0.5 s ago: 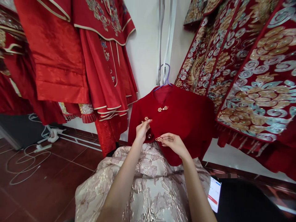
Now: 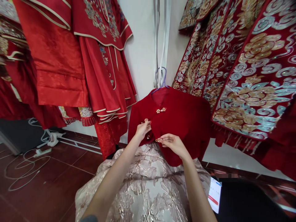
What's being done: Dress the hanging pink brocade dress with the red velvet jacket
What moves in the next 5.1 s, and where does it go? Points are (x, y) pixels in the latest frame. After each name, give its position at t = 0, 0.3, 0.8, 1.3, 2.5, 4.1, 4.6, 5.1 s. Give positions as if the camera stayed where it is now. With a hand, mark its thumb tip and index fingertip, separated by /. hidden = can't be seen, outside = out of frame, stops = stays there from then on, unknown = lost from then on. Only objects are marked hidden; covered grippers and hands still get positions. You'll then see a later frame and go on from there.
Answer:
red velvet jacket: (173, 123) (174, 124) (174, 123) (174, 122) (194, 133) (137, 134) stops
pink brocade dress: (149, 185) (149, 185) (149, 185) (149, 185) (151, 171) (147, 174) (152, 173) (153, 176)
left hand: (151, 120)/(152, 123) (160, 112)/(160, 111) (164, 111)/(163, 111) (160, 110)/(161, 105) (144, 100)/(141, 102) (134, 115)/(136, 117) (152, 104)/(154, 111) (150, 111)/(152, 111)
right hand: (161, 141)/(162, 139) (170, 141)/(172, 141) (187, 138)/(186, 137) (159, 105)/(160, 99) unknown

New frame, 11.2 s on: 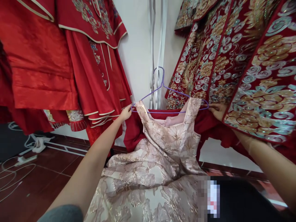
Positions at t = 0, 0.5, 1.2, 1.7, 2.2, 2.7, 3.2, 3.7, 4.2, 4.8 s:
red velvet jacket: (155, 115) (168, 105) (166, 108) (167, 109) (167, 111) (168, 109) (176, 111) (174, 117) (172, 128) (170, 129)
left hand: (133, 108)/(134, 108) (129, 96)/(130, 94) (143, 112)/(143, 108) (144, 113)/(144, 109) (143, 113)/(142, 109) (142, 113)/(142, 108) (152, 93)/(152, 94) (157, 115)/(157, 108) (161, 117)/(159, 114) (159, 119)/(160, 116)

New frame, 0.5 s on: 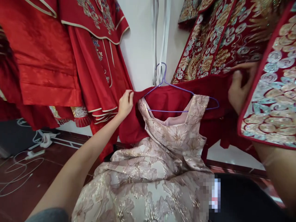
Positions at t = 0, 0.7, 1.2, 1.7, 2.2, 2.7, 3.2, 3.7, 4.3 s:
red velvet jacket: (171, 101) (169, 105) (170, 106) (170, 107) (170, 105) (178, 107) (177, 114) (174, 124) (172, 125)
left hand: (131, 93)/(132, 91) (145, 109)/(145, 105) (146, 110)/(146, 106) (145, 110)/(145, 106) (145, 110)/(144, 106) (155, 90)/(154, 91) (160, 112)/(159, 105) (163, 114)/(161, 111) (161, 116)/(162, 113)
right hand: (226, 78)/(210, 84) (236, 124)/(230, 113) unknown

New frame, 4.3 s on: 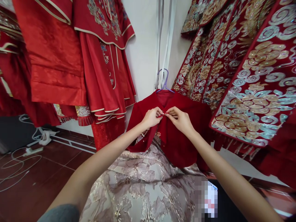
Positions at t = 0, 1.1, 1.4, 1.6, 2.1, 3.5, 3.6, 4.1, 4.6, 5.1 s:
left hand: (162, 118)/(163, 115) (165, 115)/(165, 114) (165, 115)/(165, 115) (165, 116)/(166, 117) (166, 116)/(164, 114) (150, 128)/(148, 123) (150, 128)/(149, 123) (150, 128)/(148, 123) stops
right hand: (168, 115)/(167, 113) (167, 114)/(169, 111) (167, 115)/(170, 107) (167, 115)/(169, 109) (170, 124)/(176, 112) (161, 138)/(159, 131) (160, 135)/(156, 128) (154, 125)/(152, 123) stops

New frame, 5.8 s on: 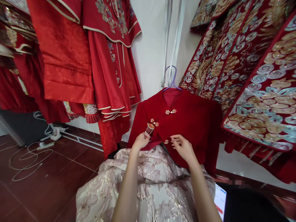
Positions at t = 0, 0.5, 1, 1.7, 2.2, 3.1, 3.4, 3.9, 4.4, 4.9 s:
left hand: (149, 138)/(150, 137) (154, 149)/(153, 141) (156, 147)/(159, 142) (159, 145)/(160, 142) (159, 142)/(160, 141) (144, 126)/(142, 123) (160, 147)/(161, 143) (161, 145)/(160, 143) (163, 137)/(160, 131) (157, 124)/(158, 123)
right hand: (172, 138)/(170, 137) (165, 143)/(167, 141) (167, 143)/(166, 139) (164, 143)/(166, 143) (162, 141)/(165, 142) (209, 132)/(210, 131) (182, 143)/(181, 142) (164, 144)/(165, 143) (167, 145)/(168, 145) (170, 145)/(171, 145)

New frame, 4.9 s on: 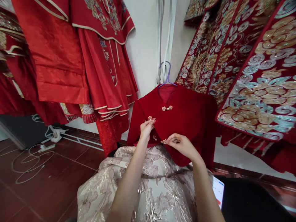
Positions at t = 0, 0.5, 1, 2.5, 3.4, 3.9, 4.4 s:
red velvet jacket: (173, 122) (175, 123) (177, 122) (171, 99) (137, 134) stops
pink brocade dress: (150, 185) (150, 185) (150, 185) (150, 185) (154, 164) (152, 169) (157, 169)
left hand: (154, 121)/(155, 120) (166, 110)/(166, 106) (170, 110)/(169, 109) (152, 98)/(145, 96) (135, 103)/(136, 102) (139, 114)/(144, 115) (152, 101)/(155, 106)
right hand: (167, 142)/(168, 141) (177, 147)/(179, 147) (186, 143)/(184, 140) (196, 92)/(203, 101) (206, 101)/(205, 103) (201, 124)/(197, 126) (203, 134)/(200, 124)

